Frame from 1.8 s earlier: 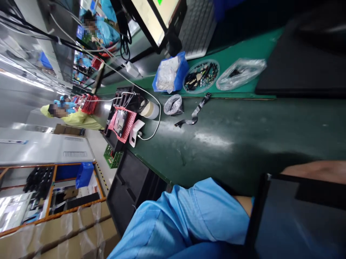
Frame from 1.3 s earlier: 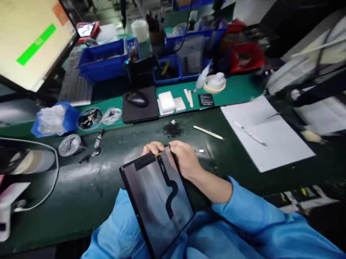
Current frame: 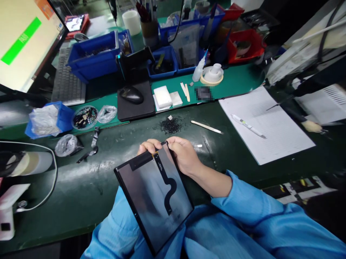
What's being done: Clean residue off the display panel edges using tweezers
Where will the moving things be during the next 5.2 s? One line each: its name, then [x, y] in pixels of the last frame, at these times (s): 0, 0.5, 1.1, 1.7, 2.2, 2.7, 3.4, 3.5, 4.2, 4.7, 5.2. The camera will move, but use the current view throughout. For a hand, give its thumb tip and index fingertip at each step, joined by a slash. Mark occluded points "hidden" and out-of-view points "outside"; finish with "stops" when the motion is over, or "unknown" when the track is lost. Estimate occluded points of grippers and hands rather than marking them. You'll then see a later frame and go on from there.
display panel with black flex cable: [155, 197] [153, 197] [153, 195] [154, 196] [153, 196] [153, 196] [153, 196] [153, 196] [153, 196] [149, 197] [148, 195]

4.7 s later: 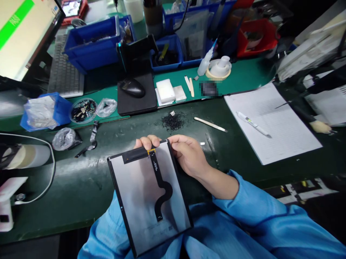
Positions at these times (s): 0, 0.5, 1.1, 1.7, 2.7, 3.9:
display panel with black flex cable: [150, 196] [148, 193] [148, 192] [147, 189] [147, 189] [145, 198]
left hand: [138, 140]/[148, 152] [142, 138]/[152, 152] [140, 137]/[154, 153] [143, 139]/[154, 151] [144, 138]/[154, 150] [148, 139]/[160, 154]
right hand: [172, 146]/[166, 146] [170, 145]/[168, 146] [171, 147]/[168, 146] [172, 147]/[169, 145] [172, 146]/[169, 145] [172, 148]/[173, 150]

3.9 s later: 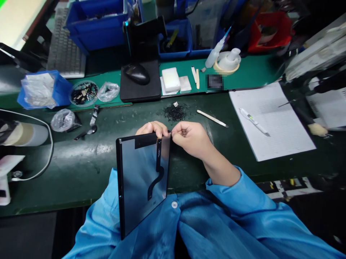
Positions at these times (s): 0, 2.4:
right hand: [173, 137]/[174, 138] [175, 135]/[163, 130]

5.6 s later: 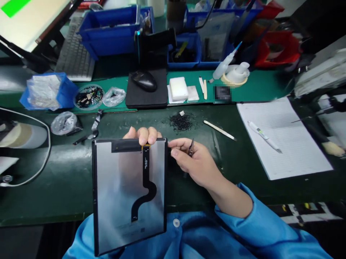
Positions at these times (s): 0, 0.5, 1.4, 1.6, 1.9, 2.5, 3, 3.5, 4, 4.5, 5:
display panel with black flex cable: [131, 194] [143, 197] [142, 196] [142, 197] [143, 197] [143, 197] [144, 198] [148, 200] [147, 200] [146, 199] [145, 198]
metal tweezers: [190, 150] [193, 150] [194, 149] stops
left hand: [135, 130]/[143, 149] [143, 132]/[150, 153] [143, 133]/[151, 151] [143, 132]/[151, 151] [144, 134]/[151, 153] [142, 131]/[150, 149] [142, 133]/[152, 152] [146, 137]/[154, 157] [145, 137]/[154, 157] [141, 134]/[150, 152] [140, 132]/[149, 149]
right hand: [172, 150]/[169, 147] [175, 149]/[176, 152] [175, 149]/[177, 152] [176, 149]/[178, 152] [176, 151]/[179, 153] [176, 151]/[176, 153] [176, 152]/[178, 153] [179, 150]/[182, 153] [178, 151]/[181, 152] [177, 152]/[177, 152] [177, 151]/[176, 151]

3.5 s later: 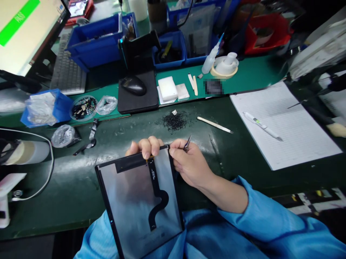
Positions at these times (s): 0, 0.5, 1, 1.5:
left hand: [135, 142]/[145, 161] [134, 143]/[146, 161] [131, 140]/[142, 156] [130, 137]/[142, 153]

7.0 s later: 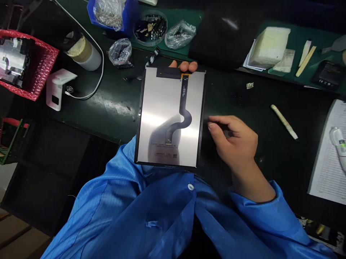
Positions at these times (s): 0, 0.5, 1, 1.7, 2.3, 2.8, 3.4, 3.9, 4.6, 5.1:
display panel with black flex cable: hidden [183, 106] [183, 85] [171, 71] [173, 66] [166, 63] [173, 69] [170, 65] [160, 74] [160, 74]
right hand: [210, 125]/[207, 120] [220, 131]/[210, 134] [258, 105]/[223, 115] [223, 122]/[215, 123] [226, 121]/[223, 126] [222, 128]/[223, 129] [231, 123]/[229, 124] [233, 119]/[230, 120] [229, 122]/[229, 120] [229, 120]/[230, 120]

